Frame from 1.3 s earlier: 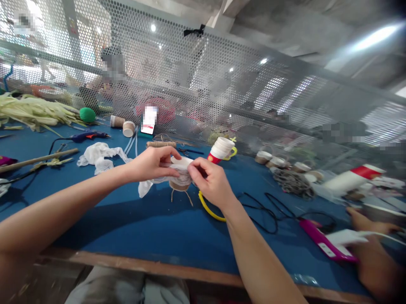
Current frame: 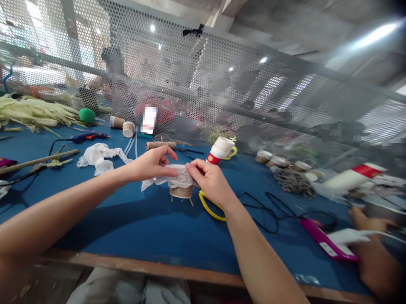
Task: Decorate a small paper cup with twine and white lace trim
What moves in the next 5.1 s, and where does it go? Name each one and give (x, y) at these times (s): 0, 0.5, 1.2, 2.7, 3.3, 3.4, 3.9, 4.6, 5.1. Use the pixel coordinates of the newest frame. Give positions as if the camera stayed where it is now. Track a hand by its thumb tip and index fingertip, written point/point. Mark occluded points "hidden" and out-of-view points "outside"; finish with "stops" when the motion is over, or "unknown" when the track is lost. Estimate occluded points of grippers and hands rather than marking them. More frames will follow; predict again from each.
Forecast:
twine-wrapped paper cup: (181, 182) (184, 185) (182, 173) (168, 161) (168, 161) (164, 159) hidden hidden hidden
white lace strip: (170, 178) (172, 178) (168, 178) (147, 175) (165, 185) (165, 182) (169, 185) (179, 174) (182, 174)
left hand: (179, 175)/(176, 162) (175, 181)/(164, 176) (181, 176)/(173, 177) (176, 184)/(178, 180) (161, 161)/(163, 163) (158, 158)/(160, 161) unknown
right hand: (185, 166)/(186, 175) (188, 166)/(190, 176) (186, 168)/(187, 174) (174, 167)/(175, 172) (194, 151)/(194, 152) (198, 148)/(197, 149) (197, 142)/(196, 142) (198, 139)/(195, 139) (197, 147)/(191, 149)

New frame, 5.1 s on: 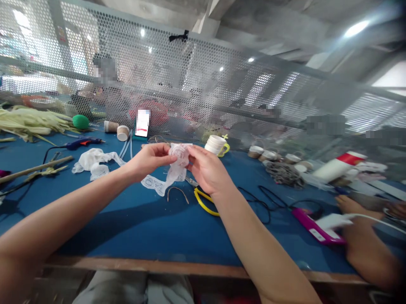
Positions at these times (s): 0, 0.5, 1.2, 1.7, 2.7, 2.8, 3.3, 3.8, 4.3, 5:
twine-wrapped paper cup: hidden hidden hidden (147, 153) (147, 153) (147, 153) (147, 153) (150, 157) (163, 182) (165, 186)
white lace strip: (173, 172) (161, 171) (146, 170) (147, 157) (125, 171) (126, 171) (132, 164) (135, 159) (156, 178) (156, 180)
left hand: (178, 156)/(172, 156) (170, 147)/(165, 148) (159, 151)/(167, 147) (143, 166)/(151, 151) (150, 161)/(152, 161) (149, 159)/(150, 159) (137, 161)/(135, 161) (142, 154)/(139, 155) (157, 173)/(155, 164) (157, 174)/(160, 173)
right hand: (187, 146)/(181, 148) (174, 161)/(179, 150) (154, 183)/(146, 165) (168, 165)/(170, 158) (161, 169)/(160, 163) (163, 166)/(164, 162) (157, 155)/(156, 153) (161, 155)/(161, 156) (182, 174)/(182, 174) (183, 178)/(182, 177)

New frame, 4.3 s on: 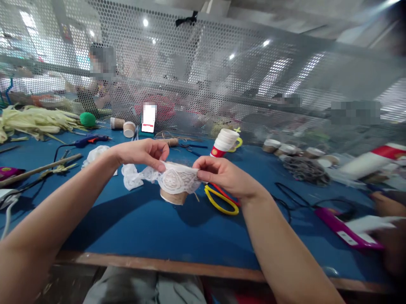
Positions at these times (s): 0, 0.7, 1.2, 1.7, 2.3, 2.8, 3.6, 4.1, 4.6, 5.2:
twine-wrapped paper cup: (176, 186) (178, 190) (169, 177) (173, 181) (176, 175) (185, 183) (187, 178) (188, 177) (182, 168) (194, 165)
white lace strip: (165, 177) (165, 180) (151, 176) (158, 172) (158, 177) (159, 185) (159, 183) (163, 188) (165, 195) (166, 189)
left hand: (166, 172)/(164, 162) (166, 173)/(170, 172) (168, 168)/(167, 170) (172, 166)/(171, 166) (177, 171)/(176, 169) (176, 177)/(174, 176) (179, 177)/(177, 177) (184, 175)/(184, 168) (172, 169)/(170, 167) (177, 169)/(174, 158)
right hand: (194, 174)/(194, 173) (194, 177)/(194, 176) (175, 169)/(173, 165) (187, 166)/(188, 173) (181, 169)/(184, 177) (197, 179)/(196, 180) (197, 176)/(199, 179) (192, 174)/(191, 179) (200, 172)/(200, 177) (208, 167)/(207, 172)

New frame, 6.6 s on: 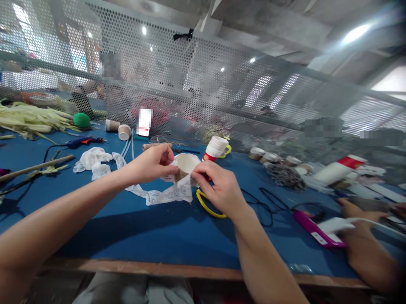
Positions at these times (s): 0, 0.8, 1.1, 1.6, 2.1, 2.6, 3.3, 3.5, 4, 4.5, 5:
twine-wrapped paper cup: (186, 169) (186, 169) (185, 169) (181, 177) (171, 187) (166, 183) (165, 193) (165, 197) (166, 197) (165, 191) (180, 170)
white lace strip: (164, 195) (163, 195) (163, 196) (164, 201) (162, 199) (156, 200) (146, 210) (143, 209) (145, 211) (147, 212) (153, 215)
left hand: (179, 169)/(171, 162) (173, 165)/(167, 171) (176, 170)/(176, 177) (164, 172)/(179, 182) (169, 177)/(172, 178) (172, 170)/(172, 168) (172, 177)/(172, 173) (176, 180)/(172, 180) (178, 185)/(179, 178) (180, 185)/(182, 172) (189, 189)/(184, 159)
right hand: (194, 173)/(194, 177) (194, 172)/(194, 176) (192, 173)/(191, 178) (187, 178)/(186, 182) (190, 173)/(181, 172) (185, 173)/(186, 170) (181, 177)/(176, 170) (177, 183)/(175, 188) (180, 181)/(177, 188) (178, 181)/(177, 184) (185, 175)/(184, 177)

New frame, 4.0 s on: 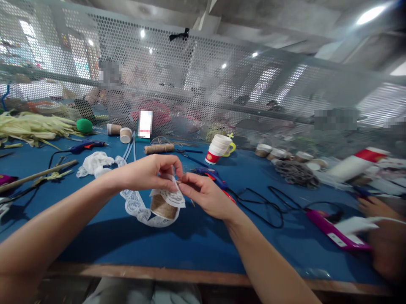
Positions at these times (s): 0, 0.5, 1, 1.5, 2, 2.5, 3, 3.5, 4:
twine-wrapped paper cup: (166, 201) (165, 195) (180, 172) (171, 165) (167, 165) (161, 168) (169, 165) (169, 165) (173, 164)
white lace strip: (145, 216) (147, 217) (153, 219) (153, 219) (158, 214) (162, 202) (161, 202) (166, 198) (166, 203)
left hand: (178, 188)/(178, 180) (179, 188)/(182, 174) (190, 191)/(184, 160) (177, 174)/(182, 156) (169, 174)/(179, 162) (158, 180)/(172, 168) (172, 180)/(177, 159) (172, 179)/(178, 167) (179, 179)/(180, 158)
right hand: (180, 183)/(177, 191) (178, 184)/(177, 186) (185, 177)/(184, 179) (180, 177)/(186, 164) (188, 165)/(182, 172) (187, 170)/(191, 174) (190, 166)/(194, 171) (198, 164)/(201, 168) (191, 169)/(193, 168)

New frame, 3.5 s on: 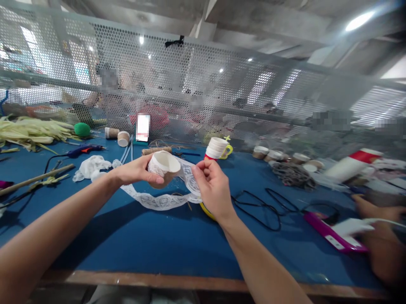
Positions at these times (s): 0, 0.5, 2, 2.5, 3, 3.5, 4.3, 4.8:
twine-wrapped paper cup: (164, 169) (167, 167) (169, 178) (170, 182) (184, 186) (176, 201) stops
white lace strip: (160, 202) (160, 206) (158, 207) (159, 208) (160, 196) (152, 194) (150, 230) (145, 209)
left hand: (165, 182)/(172, 170) (173, 182)/(175, 162) (179, 187)/(181, 179) (177, 187)/(184, 182) (177, 199)/(180, 188) (156, 191)/(149, 191) (181, 208)/(169, 188) (173, 186)/(169, 182)
right hand: (192, 167)/(195, 171) (185, 172)/(187, 172) (180, 182)/(176, 182) (184, 180)/(184, 175) (189, 177)/(190, 182) (176, 190)/(177, 193) (177, 187)/(178, 193) (178, 188)/(181, 194)

